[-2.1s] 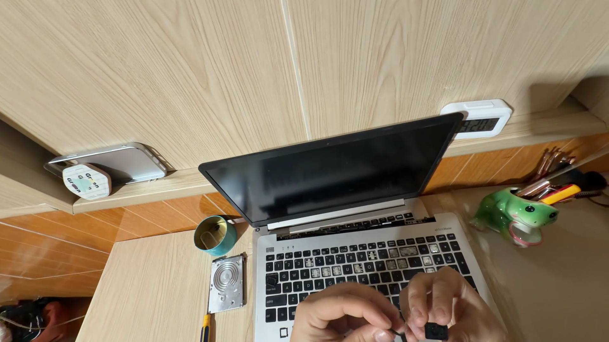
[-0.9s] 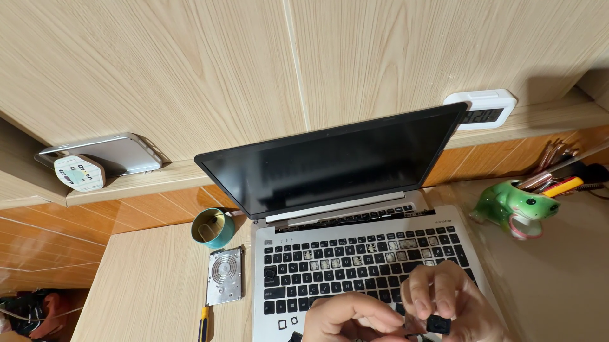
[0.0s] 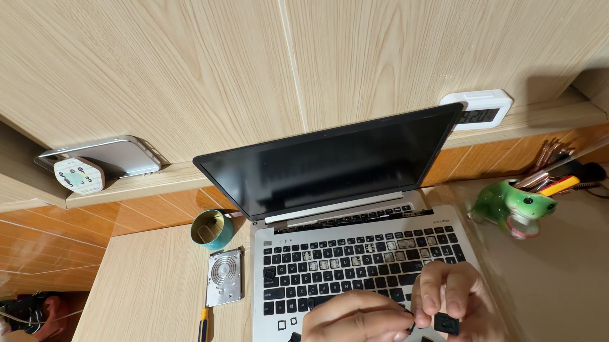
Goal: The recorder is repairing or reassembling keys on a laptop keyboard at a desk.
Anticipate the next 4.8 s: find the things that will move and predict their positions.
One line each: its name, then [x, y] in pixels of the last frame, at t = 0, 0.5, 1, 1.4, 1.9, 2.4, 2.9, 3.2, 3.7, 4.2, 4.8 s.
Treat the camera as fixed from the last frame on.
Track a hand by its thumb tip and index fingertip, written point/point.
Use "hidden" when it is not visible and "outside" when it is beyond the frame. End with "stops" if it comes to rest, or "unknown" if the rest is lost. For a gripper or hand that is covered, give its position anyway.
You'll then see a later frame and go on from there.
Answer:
black keycap: [446, 324] [432, 326] [417, 332] [414, 334] [417, 336] [418, 332] [414, 327] [402, 303] [398, 304] [397, 308] [394, 309]
left hand: [412, 326]/[407, 319] outside/[383, 334] [399, 336]/[360, 335] [401, 334]/[357, 335] [402, 331]/[358, 332] [405, 323]/outside [407, 320]/outside [395, 300]/[365, 330] [387, 301]/[356, 327] [389, 307]/[351, 329] [391, 310]/[347, 329]
right hand: [454, 338]/[460, 313] [441, 341]/[438, 314] outside/[423, 324] outside/[420, 324] outside/[419, 324] outside/[426, 327] [416, 341]/[423, 320] [410, 316]/[415, 306] [411, 321]/[410, 292] [407, 325]/[408, 299] [406, 326]/[405, 303]

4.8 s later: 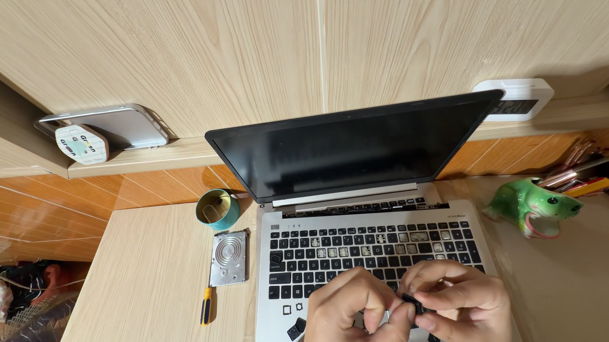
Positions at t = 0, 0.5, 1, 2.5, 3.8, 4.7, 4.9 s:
black keycap: [413, 303] [410, 302] [423, 286] [430, 294] [430, 300] [433, 297] [436, 306]
left hand: [411, 305]/[365, 322] [406, 304]/[370, 319] [415, 291]/[386, 301] [418, 297]/[423, 293] [421, 307]/[419, 306] [423, 294]/[425, 295] [423, 297]/[425, 299]
right hand: [422, 320]/[424, 298] [421, 312]/[422, 301] [431, 293]/[434, 284] [436, 291]/[444, 297] [440, 303]/[446, 308] [440, 304]/[438, 298] [443, 335]/[431, 285]

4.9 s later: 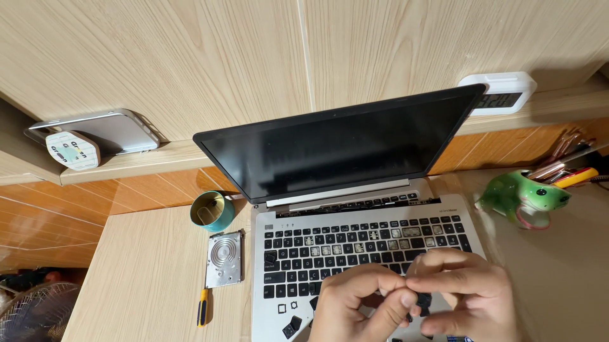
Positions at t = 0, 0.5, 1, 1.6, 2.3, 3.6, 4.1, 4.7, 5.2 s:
black keycap: [422, 298] [433, 288] [448, 304] [433, 307] [431, 310] [417, 294] [407, 295] [413, 282] [417, 260]
left hand: [409, 290]/[411, 292] [416, 298]/[414, 278] [419, 305]/[412, 296] [419, 309]/[418, 301] [419, 312]/[414, 308] [423, 303]/[409, 290] [401, 304]/[397, 295] [401, 288]/[407, 279] [395, 263]/[401, 250]
right hand: [429, 327]/[417, 278] [425, 304]/[437, 273] [450, 330]/[452, 289] [432, 333]/[435, 296] [443, 335]/[419, 302] [406, 300]/[423, 276] [399, 305]/[413, 282] [412, 297]/[417, 264] [428, 269]/[421, 245]

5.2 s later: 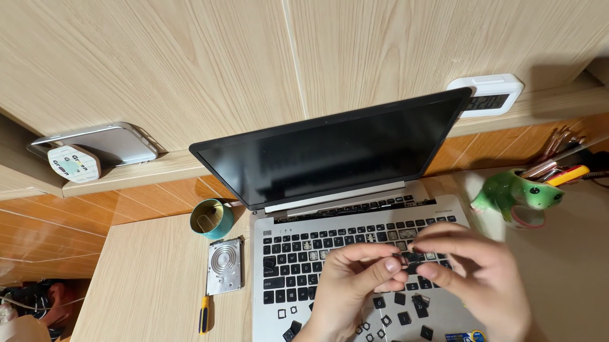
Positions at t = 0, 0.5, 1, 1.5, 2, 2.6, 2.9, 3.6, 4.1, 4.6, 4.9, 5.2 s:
black keycap: [413, 259] [410, 271] [403, 277] [404, 282] [393, 271] [397, 277] [399, 280] [401, 282] [410, 289] [409, 289] [405, 290] [406, 295]
small black key hinge clip: [402, 261] [399, 284] [399, 285] hidden hidden hidden hidden hidden [401, 286] hidden hidden hidden
left hand: [392, 262]/[398, 250] [391, 284]/[389, 274] [393, 291]/[391, 278] [396, 291]/[392, 278] [388, 280]/[384, 270] [387, 279]/[385, 271] [390, 284]/[386, 274] [391, 284]/[388, 278] [397, 290]/[396, 279] [397, 290]/[394, 284] [393, 288]/[387, 285] [394, 290]/[388, 293]
right hand: [424, 268]/[417, 245] [429, 271]/[401, 272] [425, 272]/[394, 274] [422, 275]/[396, 281] [415, 271]/[405, 273] [409, 291]/[395, 285] [408, 292]/[403, 282] [408, 293]/[405, 284] [416, 299]/[419, 294] [412, 298]/[418, 292] [414, 301]/[413, 292] [411, 305]/[416, 299]

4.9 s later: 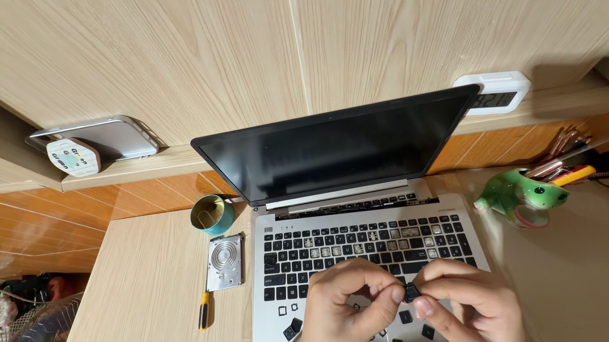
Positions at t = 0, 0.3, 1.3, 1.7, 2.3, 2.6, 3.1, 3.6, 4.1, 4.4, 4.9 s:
black keycap: [410, 293] [412, 298] [414, 293] [418, 276] [413, 280] [411, 251] [408, 257] [408, 278] [404, 279] [406, 276] [403, 273]
yellow and black screwdriver: [206, 293] [206, 293] [206, 293] [206, 293] [206, 293] [196, 306] [189, 316] [370, 326] [368, 321] [366, 325] [382, 316]
left hand: [399, 291]/[393, 288] [399, 293]/[393, 296] [405, 297]/[405, 292] [404, 280]/[411, 274] [403, 285]/[409, 278] [233, 271]/[230, 262] [192, 326]/[186, 316] [362, 335]/[365, 316] [364, 327]/[366, 306] [361, 318]/[368, 307] [373, 299]/[382, 265]
right hand: [419, 304]/[418, 295] [416, 308]/[422, 302] [417, 295]/[428, 296] [424, 283]/[436, 290] [415, 285]/[419, 289] [418, 255]/[416, 265] [414, 260]/[413, 271] [414, 279]/[415, 284] [410, 282]/[409, 281] [412, 280]/[410, 280] [409, 277]/[412, 281]

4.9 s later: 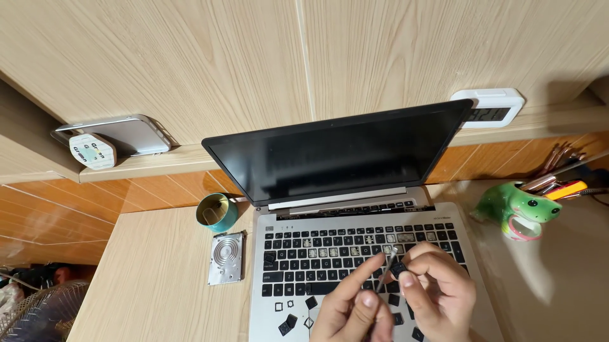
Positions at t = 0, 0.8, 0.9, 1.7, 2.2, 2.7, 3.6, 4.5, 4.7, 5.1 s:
black keycap: [398, 269] [401, 276] [402, 276] [399, 276] [401, 273] [391, 281] [401, 281] outside hidden hidden
yellow and black screwdriver: [373, 299] [381, 294] [388, 296] [385, 295] [357, 291] [351, 284] [382, 299] [207, 318] stops
left hand: [368, 292]/[378, 261] [384, 289]/[400, 266] [391, 295]/[402, 266] [390, 292]/[400, 259] [378, 283]/[387, 266] [384, 280]/[381, 285] [386, 289]/[392, 266] outside/[333, 335] outside outside
right hand: [403, 273]/[405, 276] [405, 279]/[413, 284] [405, 279]/[415, 283] [402, 286]/[412, 290] [406, 280]/[409, 287] [402, 290]/[401, 273] [410, 282]/[419, 292] outside outside outside

